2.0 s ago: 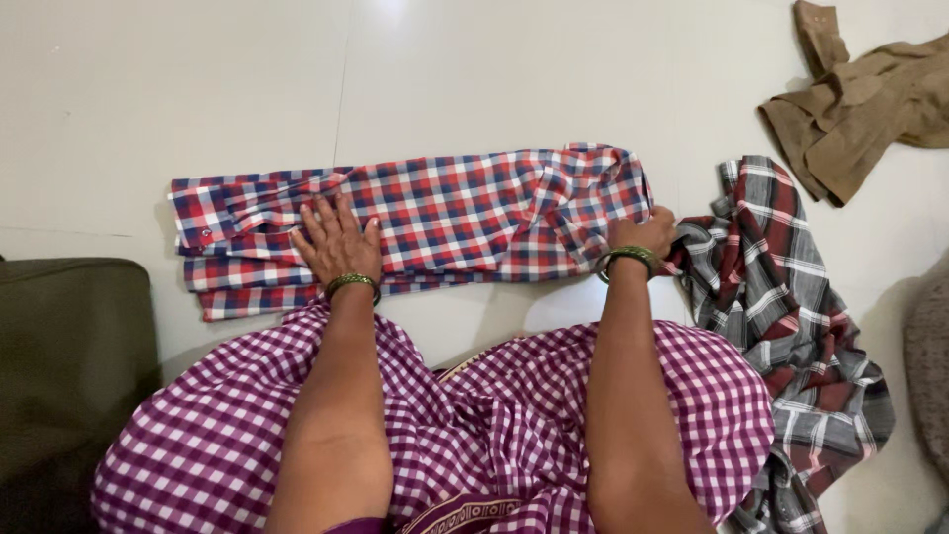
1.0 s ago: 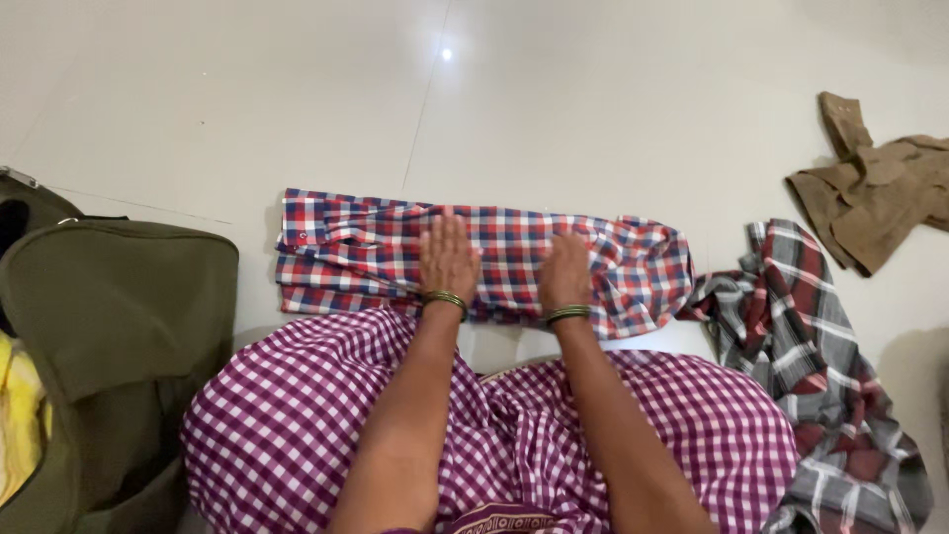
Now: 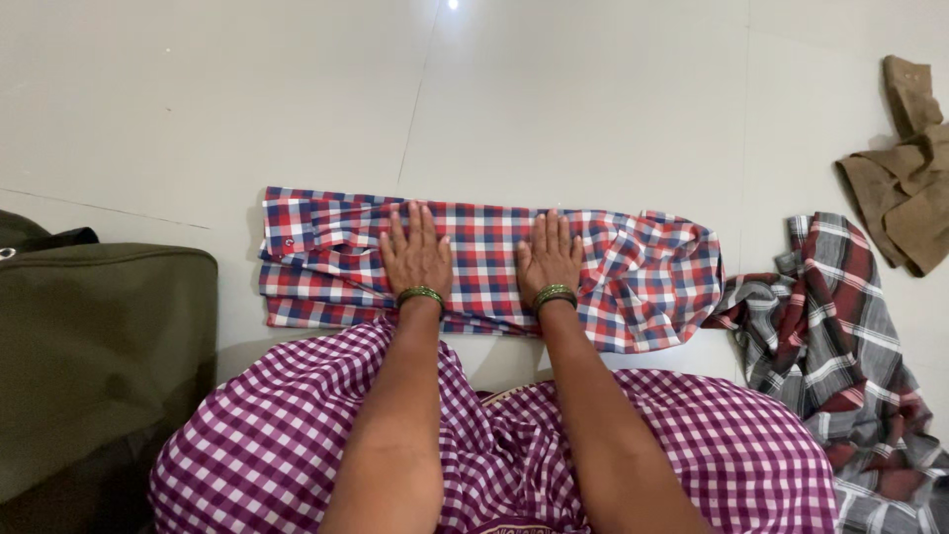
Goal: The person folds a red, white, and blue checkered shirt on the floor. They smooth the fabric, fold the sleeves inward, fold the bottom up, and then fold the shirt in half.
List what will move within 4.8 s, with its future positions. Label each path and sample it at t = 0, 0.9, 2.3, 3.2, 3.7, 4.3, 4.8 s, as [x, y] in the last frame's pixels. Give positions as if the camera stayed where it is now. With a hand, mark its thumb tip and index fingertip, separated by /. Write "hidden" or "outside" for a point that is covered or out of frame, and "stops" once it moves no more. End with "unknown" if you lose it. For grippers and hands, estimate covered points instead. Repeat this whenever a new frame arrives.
left hand: [446, 239]/[424, 206] [441, 235]/[414, 204] [437, 233]/[409, 200] [499, 248]/[482, 210] [400, 211]/[360, 179] [322, 167]/[277, 154] [386, 181]/[344, 150]
right hand: [525, 243]/[542, 216] [494, 244]/[514, 209] [526, 235]/[548, 206] [498, 248]/[510, 215] [501, 249]/[513, 216] stops

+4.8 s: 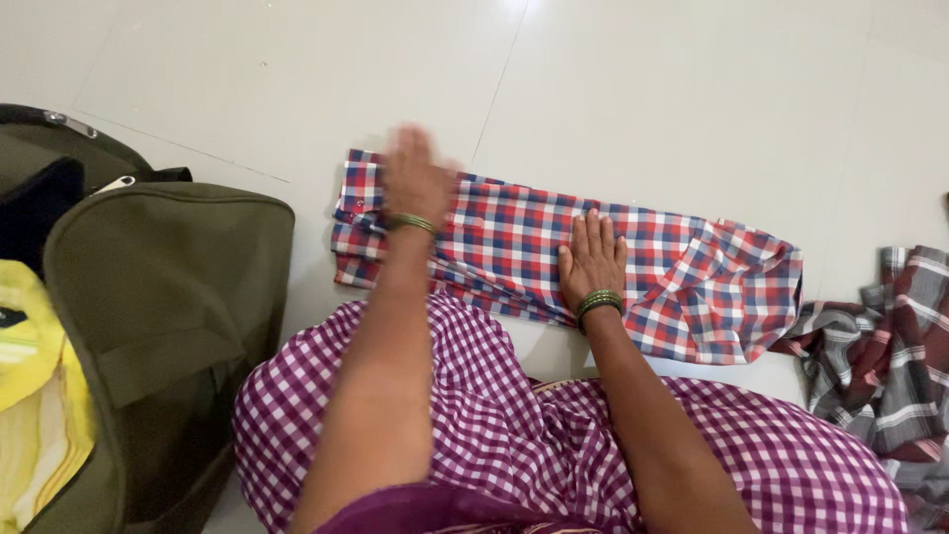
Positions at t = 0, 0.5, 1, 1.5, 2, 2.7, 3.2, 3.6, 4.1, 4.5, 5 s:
left hand: [457, 165]/[420, 130] [546, 241]/[533, 203] [476, 199]/[442, 169] [583, 255]/[570, 215] [523, 224]/[498, 192] [518, 223]/[492, 193] [506, 222]/[491, 188] [509, 224]/[492, 190] [510, 222]/[492, 187] [506, 216]/[489, 182] [353, 186]/[338, 197]
right hand: [565, 247]/[580, 216] [560, 248]/[576, 216] [559, 248]/[574, 216] [562, 251]/[577, 216] [561, 248]/[575, 216] [645, 236]/[673, 218] [526, 236]/[535, 205] [637, 230]/[663, 211] [529, 235]/[542, 205] [582, 232]/[602, 206] [585, 240]/[607, 215]

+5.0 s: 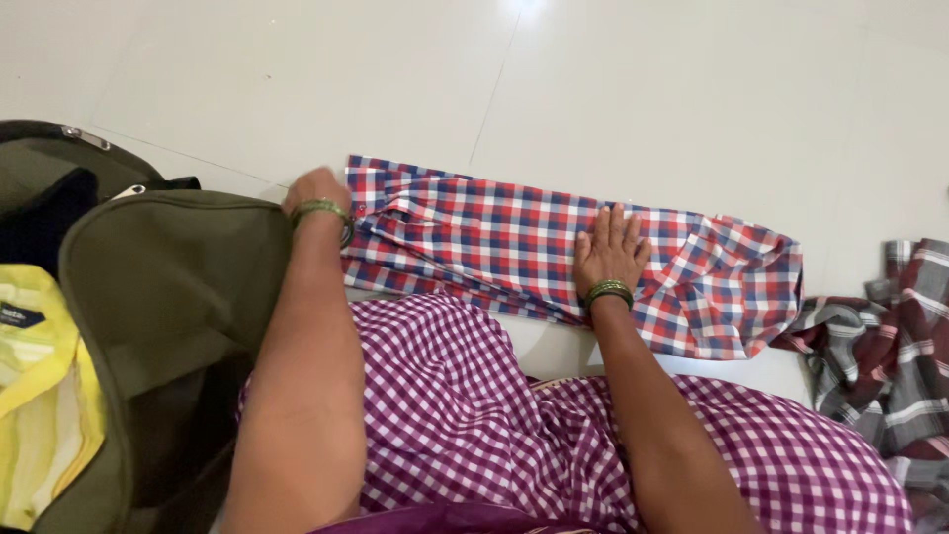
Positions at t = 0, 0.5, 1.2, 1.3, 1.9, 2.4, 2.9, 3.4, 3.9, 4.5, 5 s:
left hand: [351, 187]/[336, 199] [338, 196]/[329, 196] [501, 193]/[482, 175] [559, 230]/[540, 191] [461, 198]/[428, 171] [577, 260]/[566, 217] [458, 201]/[430, 170] [553, 244]/[537, 205] [486, 222]/[466, 191] [520, 242]/[505, 205] [538, 244]/[528, 207]
right hand: [584, 234]/[605, 208] [585, 235]/[606, 208] [577, 235]/[598, 207] [575, 233]/[595, 206] [575, 233]/[595, 204] [577, 233]/[599, 205] [579, 235]/[600, 206] [574, 230]/[596, 203] [592, 231]/[615, 204] [588, 248]/[610, 221] [549, 241]/[567, 212]

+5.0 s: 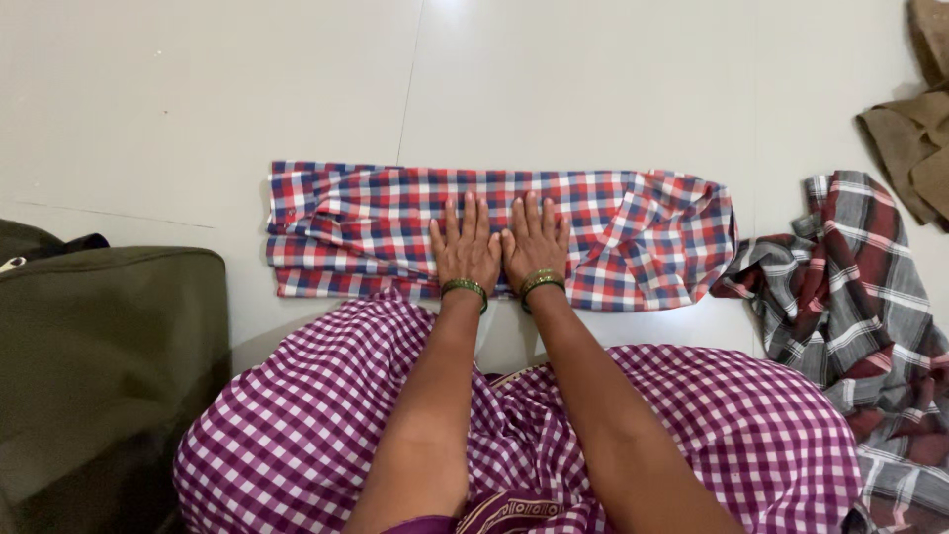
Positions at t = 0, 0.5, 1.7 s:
left hand: [495, 236]/[480, 200] [396, 223]/[356, 204] [385, 207]/[348, 185]
right hand: [506, 231]/[520, 200] [569, 227]/[589, 201] [595, 218]/[615, 194]

